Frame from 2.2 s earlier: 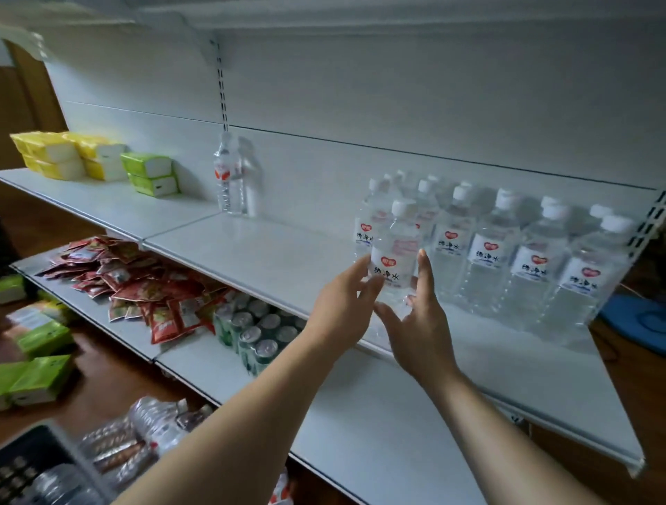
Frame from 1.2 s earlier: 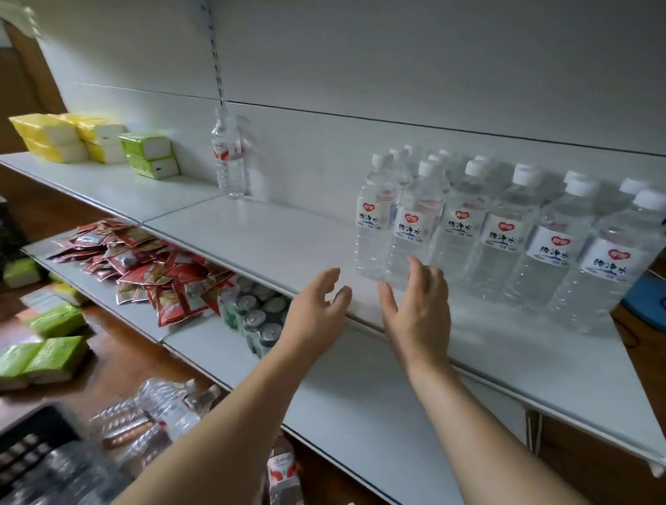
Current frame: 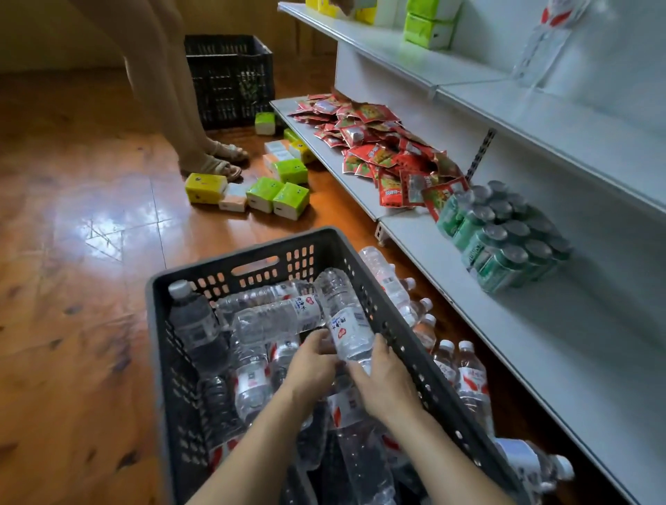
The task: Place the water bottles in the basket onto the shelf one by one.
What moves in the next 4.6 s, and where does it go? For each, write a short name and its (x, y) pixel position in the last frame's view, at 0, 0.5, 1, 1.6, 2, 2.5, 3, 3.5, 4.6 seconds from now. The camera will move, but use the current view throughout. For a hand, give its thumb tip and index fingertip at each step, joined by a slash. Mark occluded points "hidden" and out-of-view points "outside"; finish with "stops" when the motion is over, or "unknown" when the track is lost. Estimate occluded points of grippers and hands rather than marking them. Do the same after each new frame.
heart-label water bottle: (344, 315) (473, 297) outside outside outside outside stops
heart-label water bottle: (279, 318) (279, 318) (279, 318) (279, 318) (279, 318) (279, 318) (279, 318) (282, 315) (394, 253)
left hand: (342, 357)/(345, 336) (502, 338)/(477, 279) outside outside outside outside (479, 284)/(472, 277) (315, 341)/(295, 316) (400, 308)/(382, 274)
right hand: (349, 354)/(376, 331) (533, 259)/(523, 246) outside outside outside outside (503, 314)/(496, 288) (337, 370)/(338, 326) (383, 280)/(393, 260)

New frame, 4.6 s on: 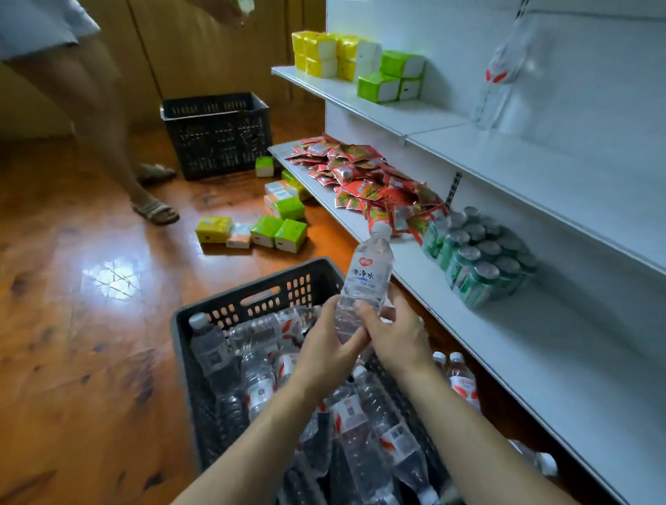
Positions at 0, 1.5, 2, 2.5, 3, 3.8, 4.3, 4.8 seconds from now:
heart-label water bottle: (366, 279) outside outside stops
heart-label water bottle: (213, 354) (213, 354) (213, 354) (213, 354) (213, 354) (213, 354) (213, 354) (223, 375)
red-swoosh-label water bottle: (356, 437) (356, 437) (356, 437) (356, 437) (356, 437) (347, 424) (352, 450) (352, 450)
left hand: (374, 322)/(360, 297) outside outside (412, 331)/(411, 333) (334, 405)/(339, 394) (353, 437)/(345, 423) (268, 355)/(262, 346) (221, 339)/(214, 318)
right hand: (359, 301)/(368, 285) outside outside (453, 342)/(449, 323) (369, 405)/(363, 376) (359, 436)/(357, 392) (311, 388)/(309, 351) (283, 396)/(278, 354)

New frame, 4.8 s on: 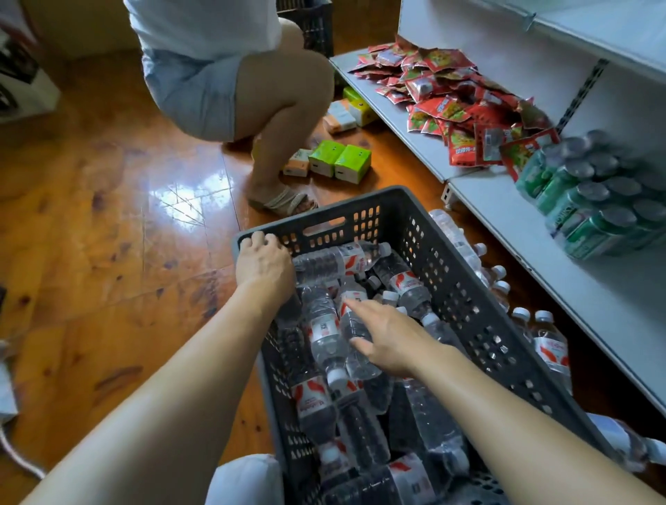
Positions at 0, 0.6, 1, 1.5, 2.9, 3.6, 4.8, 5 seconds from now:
heart-label water bottle: (286, 305) (281, 296) (438, 259) outside hidden hidden hidden hidden
left hand: (285, 268)/(277, 245) (289, 260)/(294, 247) (433, 189)/(463, 148) outside unknown
right hand: (351, 336)/(346, 291) (350, 321)/(350, 275) (412, 292)/(426, 217) outside unknown

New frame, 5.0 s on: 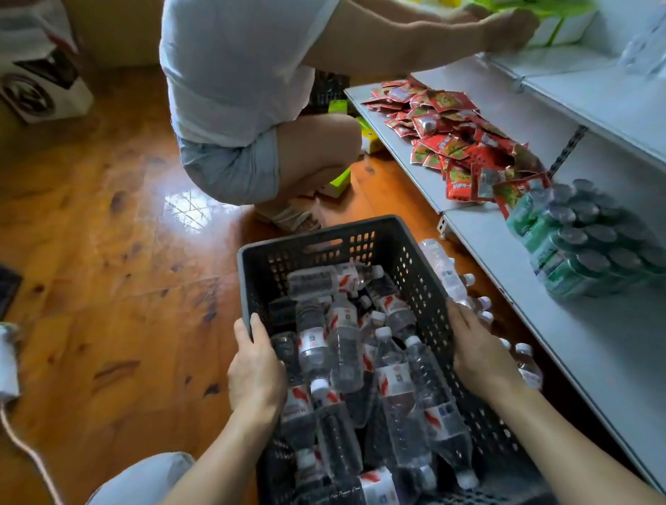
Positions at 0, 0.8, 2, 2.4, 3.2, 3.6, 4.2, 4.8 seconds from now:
dark gray plastic basket: (364, 370) (342, 317) (332, 305) stops
red-swoosh-label water bottle: (399, 396) (399, 396) (367, 318) (372, 310) (642, 8) outside outside outside
left hand: (262, 354)/(245, 311) (253, 303)/(239, 262) (358, 294)/(357, 291) (376, 297)/(375, 291) outside/(608, 19) outside outside/(649, 101) outside/(654, 98)
right hand: (453, 347)/(446, 297) (424, 283)/(415, 249) (357, 304)/(367, 280) (359, 306)/(370, 260) (566, 99)/outside outside outside outside

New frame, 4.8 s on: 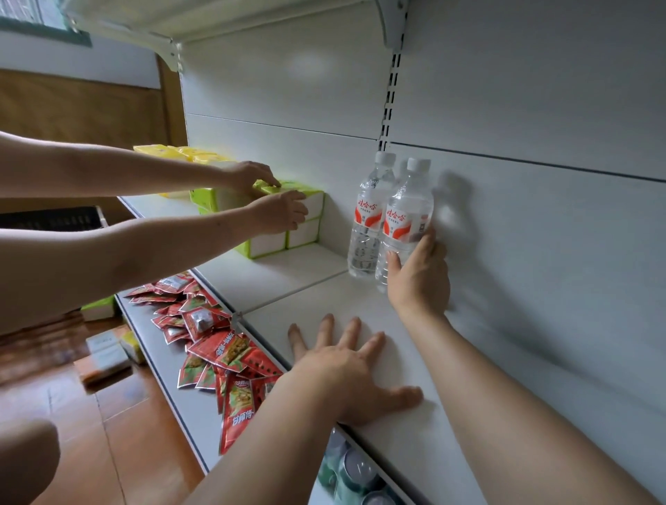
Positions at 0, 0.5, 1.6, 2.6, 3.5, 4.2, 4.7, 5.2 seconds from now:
red-swoosh-label water bottle: hidden hidden outside outside outside (479, 304) (451, 243) (443, 236)
left hand: (419, 389)/(383, 325) (413, 377)/(366, 301) outside outside outside (435, 448)/(409, 404) (455, 455)/(411, 377) (456, 460)/(409, 379)
right hand: (392, 252)/(432, 230) (389, 273)/(420, 255) outside unknown

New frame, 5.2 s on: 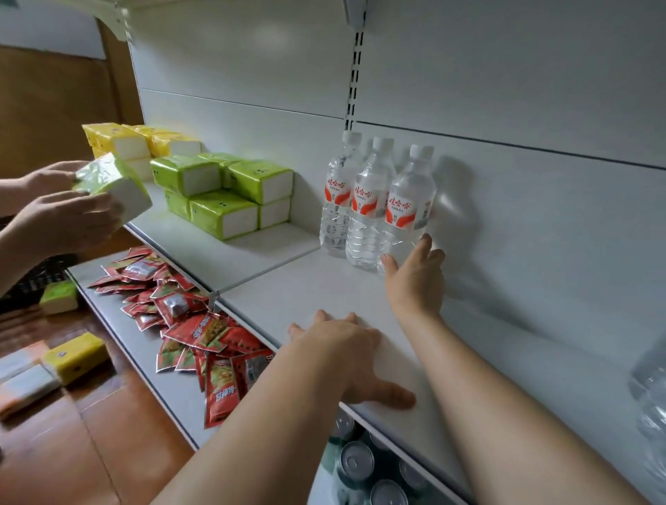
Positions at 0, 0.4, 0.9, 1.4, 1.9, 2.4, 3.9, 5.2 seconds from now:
red-swoosh-label water bottle: hidden hidden hidden hidden hidden hidden (465, 265) (447, 236)
left hand: (418, 400)/(379, 340) (404, 388)/(364, 362) outside outside unknown
right hand: (388, 257)/(427, 239) (385, 305)/(407, 278) outside outside outside unknown

